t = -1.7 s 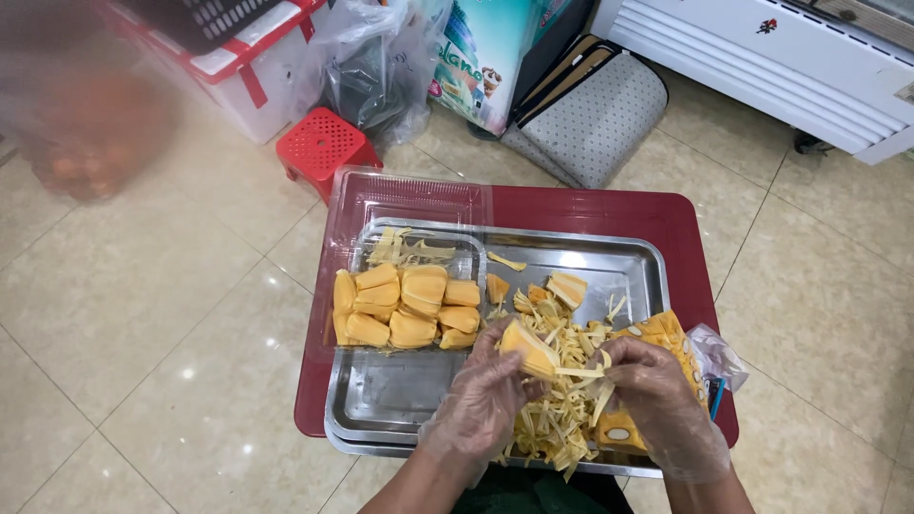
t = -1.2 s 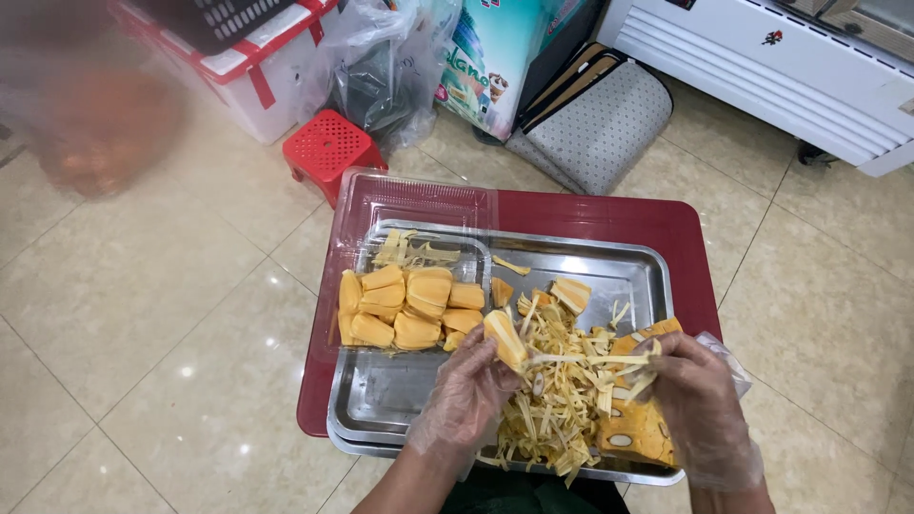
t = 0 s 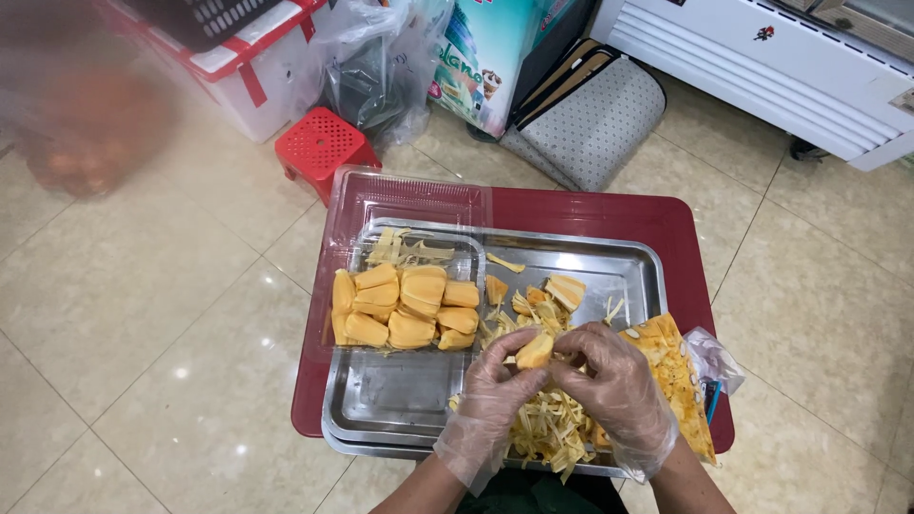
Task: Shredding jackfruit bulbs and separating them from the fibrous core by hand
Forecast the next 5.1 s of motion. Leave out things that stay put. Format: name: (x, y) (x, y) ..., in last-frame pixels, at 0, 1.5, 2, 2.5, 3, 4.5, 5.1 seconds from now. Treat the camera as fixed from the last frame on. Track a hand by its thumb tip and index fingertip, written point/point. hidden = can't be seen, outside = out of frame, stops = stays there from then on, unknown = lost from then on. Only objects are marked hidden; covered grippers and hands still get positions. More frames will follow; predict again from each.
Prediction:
yellow jackfruit bulb: (534, 351) (529, 349) (527, 361) (531, 377) (531, 383) (500, 322) (512, 362)
left hand: (547, 371)/(537, 332) (528, 358)/(516, 319) (539, 387)/(543, 330) (529, 394)/(546, 325) (540, 403)/(544, 323) (496, 324)/(467, 293) (510, 359)/(499, 294)
right hand: (549, 363)/(556, 354) (591, 350)/(572, 347) (544, 365)/(548, 345) (563, 377)/(547, 381) (551, 386)/(547, 383) (521, 367)/(533, 348) (561, 350)/(550, 293)

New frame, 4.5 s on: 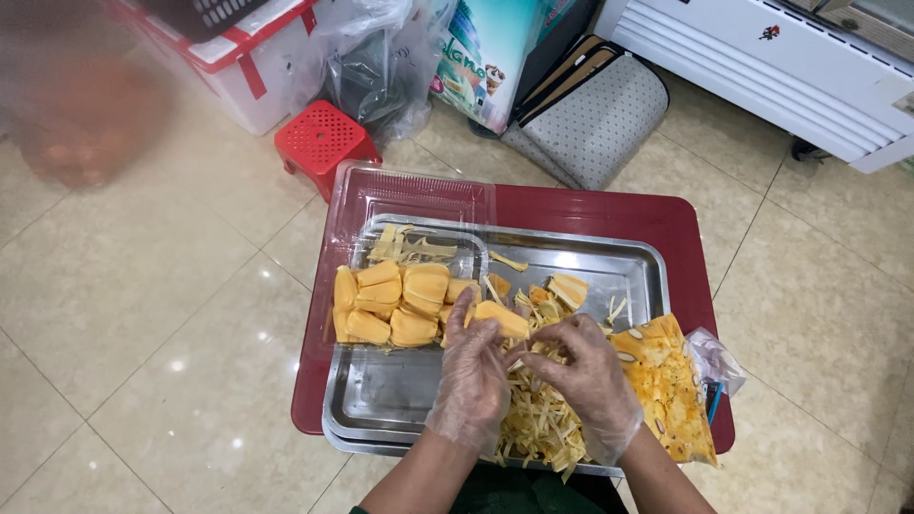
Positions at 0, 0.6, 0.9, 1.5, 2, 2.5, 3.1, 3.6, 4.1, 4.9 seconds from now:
yellow jackfruit bulb: (501, 320) (514, 359) (493, 355) (480, 350) (437, 332) (402, 308) (471, 296) (470, 298) (461, 302) (461, 302)
left hand: (498, 321)/(468, 290) (512, 357)/(501, 291) (489, 347)/(494, 301) (469, 347)/(474, 314) (426, 332)/(427, 301) (413, 325)/(396, 277) (462, 302)/(460, 286) (445, 308)/(469, 263) (441, 313)/(441, 283) (533, 375)/(523, 396)
right hand: (522, 364)/(534, 346) (563, 348)/(552, 291) (567, 338)/(566, 331) (521, 384)/(520, 358) (541, 381)/(551, 386) (545, 380)/(550, 383) (546, 379)/(551, 385) (551, 383)/(555, 382) (550, 380)/(553, 381) (546, 394)/(538, 365)

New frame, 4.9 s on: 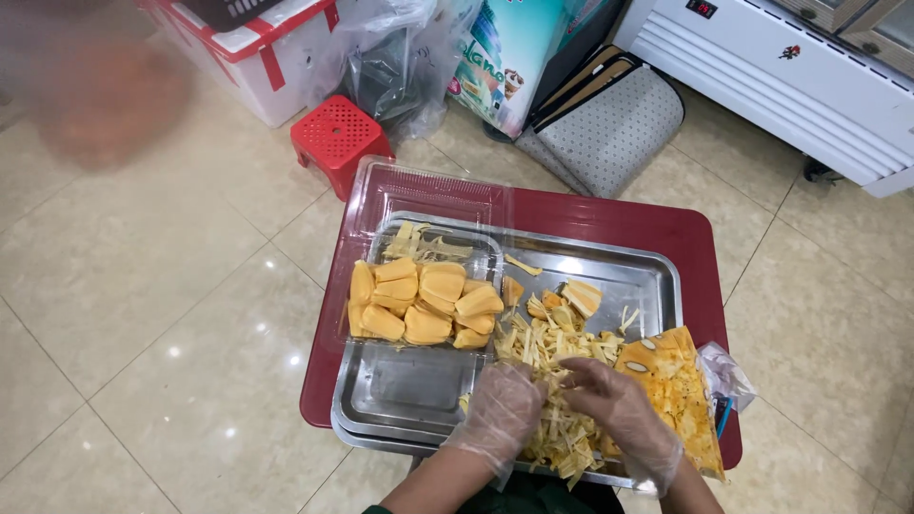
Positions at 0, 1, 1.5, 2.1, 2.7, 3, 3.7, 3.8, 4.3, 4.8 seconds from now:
yellow jackfruit bulb: (581, 297) (612, 286) (669, 286) (614, 346) (575, 367) (576, 383) (569, 396) (567, 393) (573, 393) (586, 387)
left hand: (547, 379)/(536, 398) (547, 385)/(545, 385) (549, 356)/(552, 336) (617, 334)/(585, 317) (563, 363)/(535, 340) (570, 375)/(550, 349) (565, 393)/(565, 375) (564, 391)/(562, 368) (567, 390)/(563, 367) (577, 385)/(566, 366)
right hand: (561, 398)/(554, 368) (624, 295)/(617, 282) (694, 307)/(673, 281) (642, 352)/(638, 319) (599, 394)/(605, 377) (613, 406)/(605, 404) (596, 398)/(611, 410) (598, 415)/(594, 414) (599, 414)/(599, 410) (614, 413)/(610, 395)

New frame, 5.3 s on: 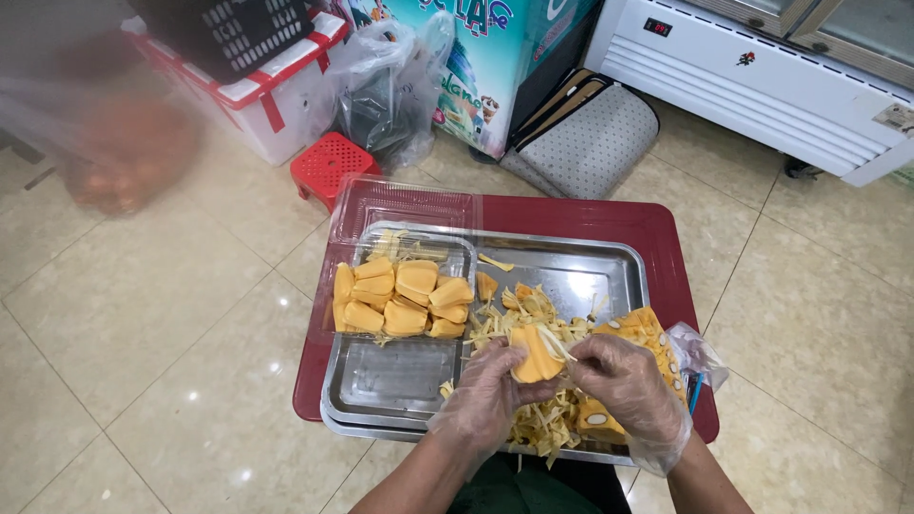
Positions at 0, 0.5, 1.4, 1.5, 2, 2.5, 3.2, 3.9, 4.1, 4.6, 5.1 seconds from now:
yellow jackfruit bulb: (537, 353) (525, 356) (521, 360) (520, 357) (523, 356) (526, 354) (521, 345) (524, 350) (526, 354) (521, 369) (507, 351)
left hand: (528, 353)/(532, 343) (530, 351)/(516, 335) (521, 351)/(519, 340) (522, 348)/(519, 336) (523, 350)/(515, 342) (529, 348)/(509, 329) (509, 333)/(506, 324) (511, 339)/(508, 327) (518, 343)/(518, 335) (518, 350)/(529, 351) (493, 335)/(525, 331)
right hand: (573, 365)/(567, 369) (560, 361)/(578, 369) (565, 361)/(574, 370) (554, 375)/(545, 369) (555, 369)/(547, 367) (555, 370)/(553, 374) (541, 371)/(540, 367) (544, 378)/(544, 375) (555, 379)/(549, 384) (580, 356)/(585, 362) (547, 361)/(552, 374)

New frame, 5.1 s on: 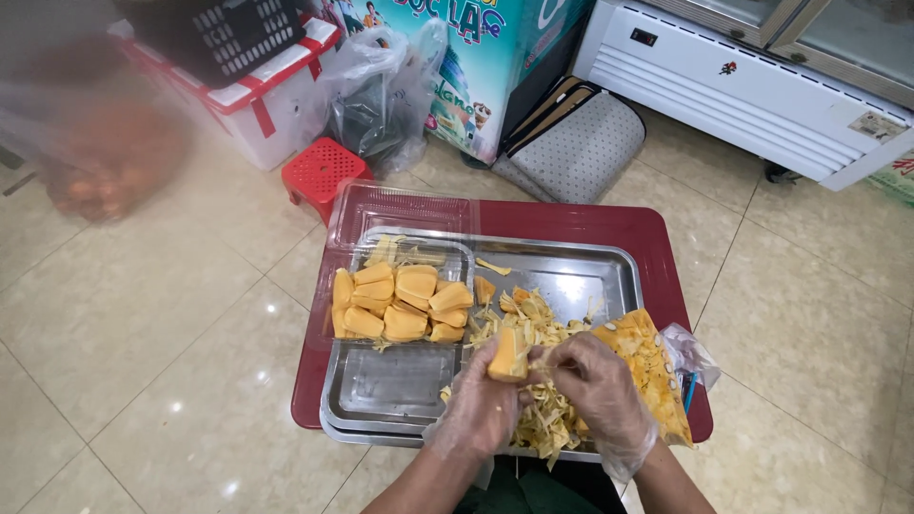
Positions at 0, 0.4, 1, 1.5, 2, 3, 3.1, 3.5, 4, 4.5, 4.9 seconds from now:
left hand: (494, 338)/(525, 334) (504, 339)/(516, 331) (507, 344)/(508, 325) (505, 344)/(506, 325) (509, 348)/(511, 330) (514, 361)/(517, 343) (513, 358)/(513, 339) (515, 352)/(505, 335) (519, 354)/(509, 337) (507, 359)/(508, 340) (500, 354)/(503, 337)
right hand: (549, 363)/(554, 376) (555, 345)/(558, 354) (538, 369)/(538, 362) (538, 370)/(540, 366) (548, 368)/(544, 369) (568, 347)/(580, 356) (558, 362)/(554, 367) (529, 375)/(541, 379) (547, 373)/(550, 382) (561, 363)/(570, 366) (534, 379)/(538, 367)

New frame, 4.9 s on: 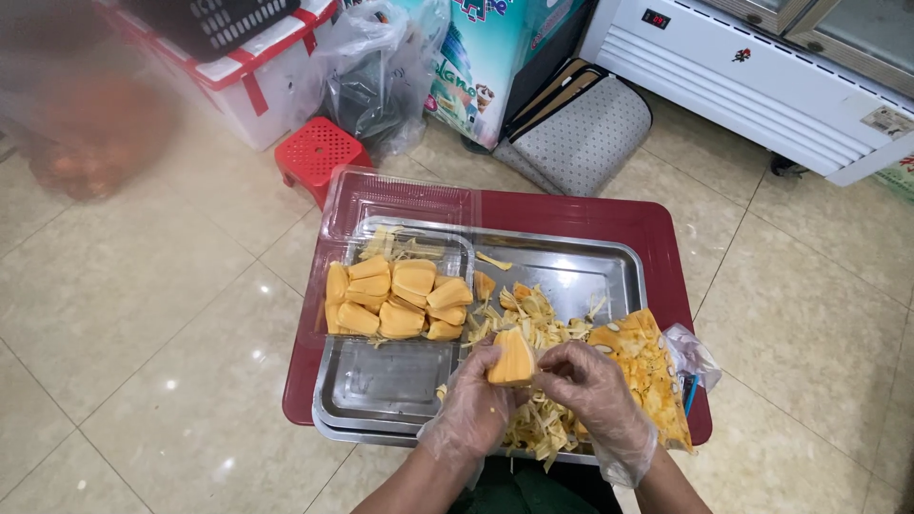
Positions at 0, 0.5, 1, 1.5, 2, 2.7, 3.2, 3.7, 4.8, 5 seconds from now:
yellow jackfruit bulb: (511, 358) (515, 357) (528, 388) (517, 355) (524, 358) (524, 358) (519, 377) (513, 353) (505, 390) (502, 394)
left hand: (502, 353)/(504, 335) (506, 360)/(501, 330) (528, 376)/(535, 363) (508, 345)/(519, 333) (512, 349)/(509, 326) (507, 352)/(508, 335) (509, 367)/(545, 354) (506, 356)/(515, 332) (483, 381)/(535, 356) (482, 380)/(544, 357)
right hand: (536, 381)/(540, 368) (542, 381)/(541, 371) (578, 342)/(572, 342) (536, 385)/(537, 372) (550, 380)/(546, 384) (553, 382)/(548, 386) (586, 347)/(582, 348) (520, 383)/(528, 385) (545, 379)/(539, 328) (550, 351)/(549, 347)

